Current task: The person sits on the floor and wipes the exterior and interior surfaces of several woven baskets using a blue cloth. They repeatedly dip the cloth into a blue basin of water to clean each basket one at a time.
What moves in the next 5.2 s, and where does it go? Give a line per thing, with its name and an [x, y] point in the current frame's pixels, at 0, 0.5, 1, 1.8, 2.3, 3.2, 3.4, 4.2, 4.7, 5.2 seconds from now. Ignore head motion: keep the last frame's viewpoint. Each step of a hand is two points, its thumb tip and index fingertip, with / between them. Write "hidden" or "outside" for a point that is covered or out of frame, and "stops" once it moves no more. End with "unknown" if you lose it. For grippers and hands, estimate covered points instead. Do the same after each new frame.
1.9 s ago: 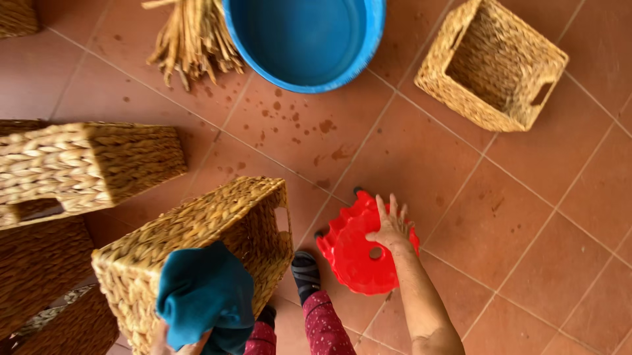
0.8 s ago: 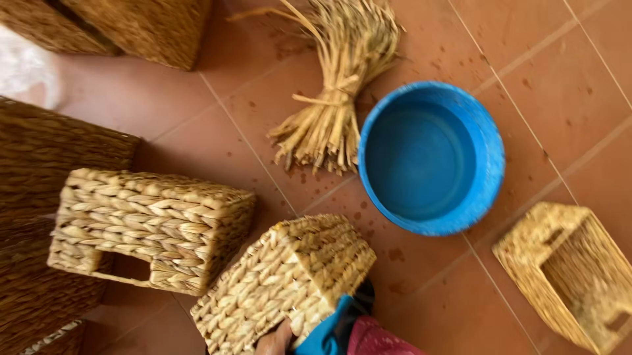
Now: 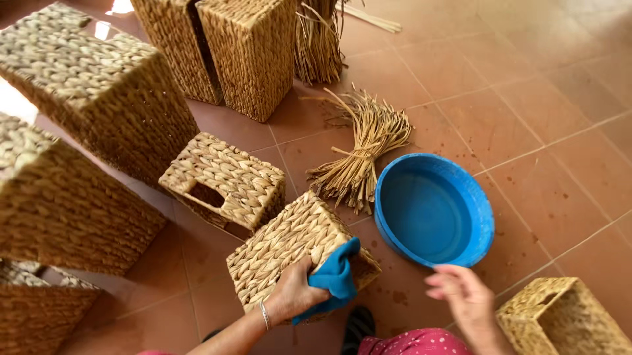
small woven basket: [298, 256] [293, 273] [330, 275] [348, 268] [367, 256] [349, 272] [343, 263] [349, 261] [306, 261] [280, 259]
blue cloth: [334, 278] [346, 324] [370, 234] [395, 233] [329, 268] [371, 229] [384, 231] [402, 244] [361, 305] [308, 255]
left hand: [327, 293]/[316, 278] [329, 318]/[326, 291] [339, 334]/[342, 306] [342, 314]/[310, 247] [338, 304]/[313, 249] [338, 316]/[292, 251] [337, 311]/[288, 248] [337, 307]/[292, 245] [266, 277]/[249, 242] [230, 263]/[211, 255]
right hand: [444, 279]/[439, 269] [343, 321]/[352, 284] [356, 251]/[374, 221] [378, 250]/[389, 230] [309, 296]/[317, 262] [362, 253]/[371, 233] [375, 241]/[388, 232] [405, 238]/[409, 230] [361, 308]/[365, 295] [299, 298]/[301, 260]

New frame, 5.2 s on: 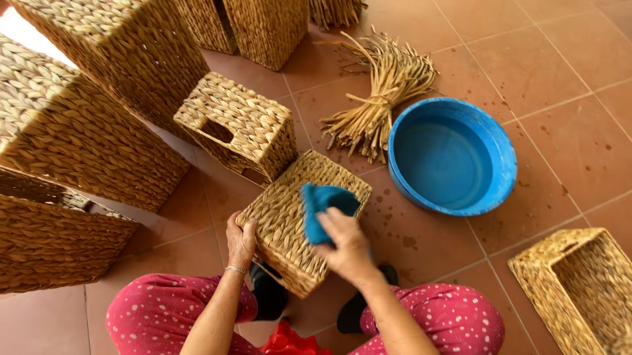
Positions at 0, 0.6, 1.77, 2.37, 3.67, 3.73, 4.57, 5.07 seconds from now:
small woven basket: [301, 219] [304, 218] [317, 223] [321, 221] [320, 232] [323, 229] [341, 232] [333, 230]
blue cloth: [326, 210] [354, 183] [307, 201] [292, 242] [396, 236] [399, 242] [304, 236] [366, 213]
left hand: [254, 218]/[237, 210] [259, 220]/[241, 214] [248, 217]/[249, 216] [252, 217]/[250, 213] [275, 224]/[259, 210] [282, 233]/[260, 207] [279, 246]/[266, 221] [278, 234]/[261, 220]
right hand: [314, 250]/[318, 214] [349, 195]/[349, 183] [322, 209]/[309, 203] [316, 263]/[297, 251] [398, 231]/[403, 226] [402, 234]/[405, 230] [295, 270]/[303, 247] [345, 231]/[362, 220]

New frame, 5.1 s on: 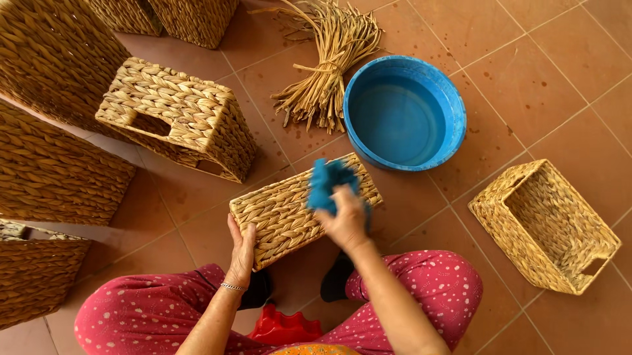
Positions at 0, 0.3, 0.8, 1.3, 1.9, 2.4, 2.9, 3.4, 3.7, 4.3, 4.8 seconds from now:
small woven basket: [304, 211] [305, 204] [303, 202] [300, 211] [302, 214] [310, 209] [304, 219] [314, 206] [315, 218] [311, 217] [298, 228]
blue cloth: [332, 187] [281, 217] [277, 228] [359, 174] [367, 174] [278, 213] [383, 193] [336, 225] [288, 252] [280, 244] [351, 189]
left hand: [248, 228]/[229, 218] [248, 226]/[236, 213] [244, 221]/[230, 210] [254, 221]/[233, 212] [253, 230]/[233, 215] [252, 231]/[232, 214] [247, 233]/[241, 216] [245, 219]/[244, 218] [259, 202]/[262, 193] [260, 197]/[262, 211] [264, 199]/[266, 213]
right hand: [315, 210]/[329, 195] [294, 241]/[297, 228] [280, 256]/[287, 239] [347, 184]/[365, 166] [351, 189]/[361, 177] [300, 234]/[293, 223] [380, 177]/[383, 175] [333, 249]/[346, 225] [304, 282]/[301, 256] [283, 280]/[281, 253] [331, 210]/[347, 185]

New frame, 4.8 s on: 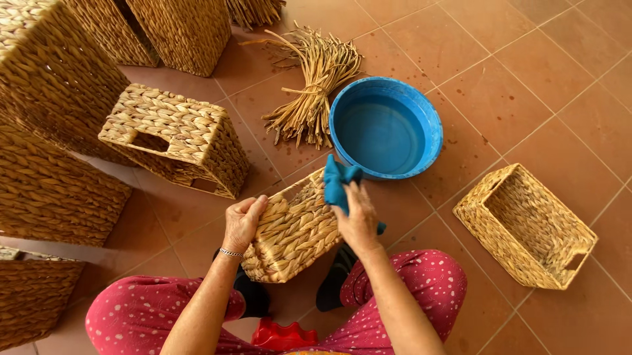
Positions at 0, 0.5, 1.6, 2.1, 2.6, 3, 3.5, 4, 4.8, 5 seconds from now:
small woven basket: [294, 227] [295, 226] [308, 214] [297, 228] [295, 226] [305, 206] [294, 207] [279, 204] [285, 192] [279, 206]
blue cloth: [343, 187] [317, 194] [268, 240] [359, 207] [364, 216] [342, 194] [275, 212] [277, 189] [260, 212] [271, 193]
left hand: [263, 199]/[265, 213] [265, 203]/[267, 216] [259, 198]/[263, 206] [263, 201]/[267, 211] [331, 172]/[312, 188] [286, 204]/[281, 214] [246, 220]/[249, 228] [229, 214]/[233, 220] [236, 209]/[237, 219] [237, 210]/[238, 217]
right hand: [325, 208]/[339, 184] [326, 211]/[338, 180] [275, 268]/[266, 236] [356, 205]/[362, 194] [367, 210]/[364, 206] [333, 227]/[342, 200] [277, 238]/[271, 213] [268, 230]/[268, 197] [248, 240]/[256, 220] [266, 216]/[271, 198]

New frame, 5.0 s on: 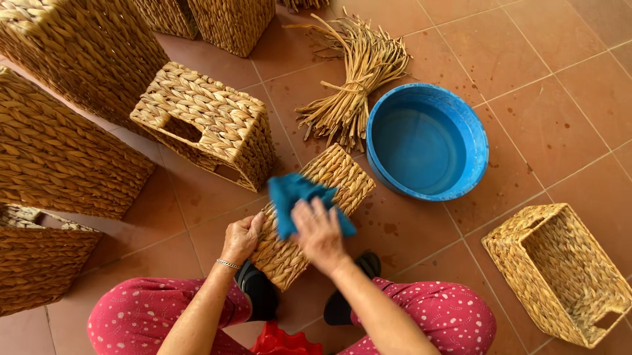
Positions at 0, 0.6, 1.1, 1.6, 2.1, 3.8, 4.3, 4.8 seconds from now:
blue cloth: [301, 202] [280, 240] [324, 199] [354, 173] [293, 215] hidden [337, 200] [337, 200]
small woven basket: [560, 273] [560, 273] [560, 273] [560, 273] [560, 273] [577, 274] [496, 307] [516, 280]
left hand: [263, 214]/[262, 220] [261, 218]/[261, 225] [261, 211]/[261, 217] [265, 216]/[265, 222] [247, 212]/[257, 223] unknown
right hand: [293, 226]/[300, 207] [270, 278]/[273, 248] [300, 223]/[311, 219] [337, 183]/[352, 167] [282, 250]/[285, 222] outside outside [507, 348]/[480, 338]

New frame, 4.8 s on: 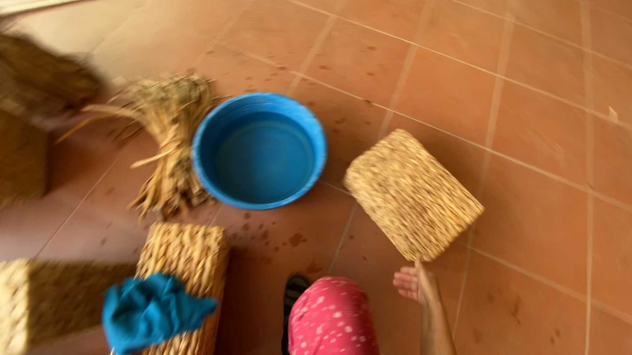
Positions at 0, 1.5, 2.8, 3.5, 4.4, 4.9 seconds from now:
small woven basket: hidden [159, 314] [166, 319] [145, 354] [179, 331] [178, 330]
blue cloth: [153, 311] outside [169, 342] [206, 286] [217, 328] [223, 344]
right hand: [418, 254]/[402, 261] outside outside [186, 312]/[186, 283] [207, 352]/[204, 329] [224, 342]/[209, 331]

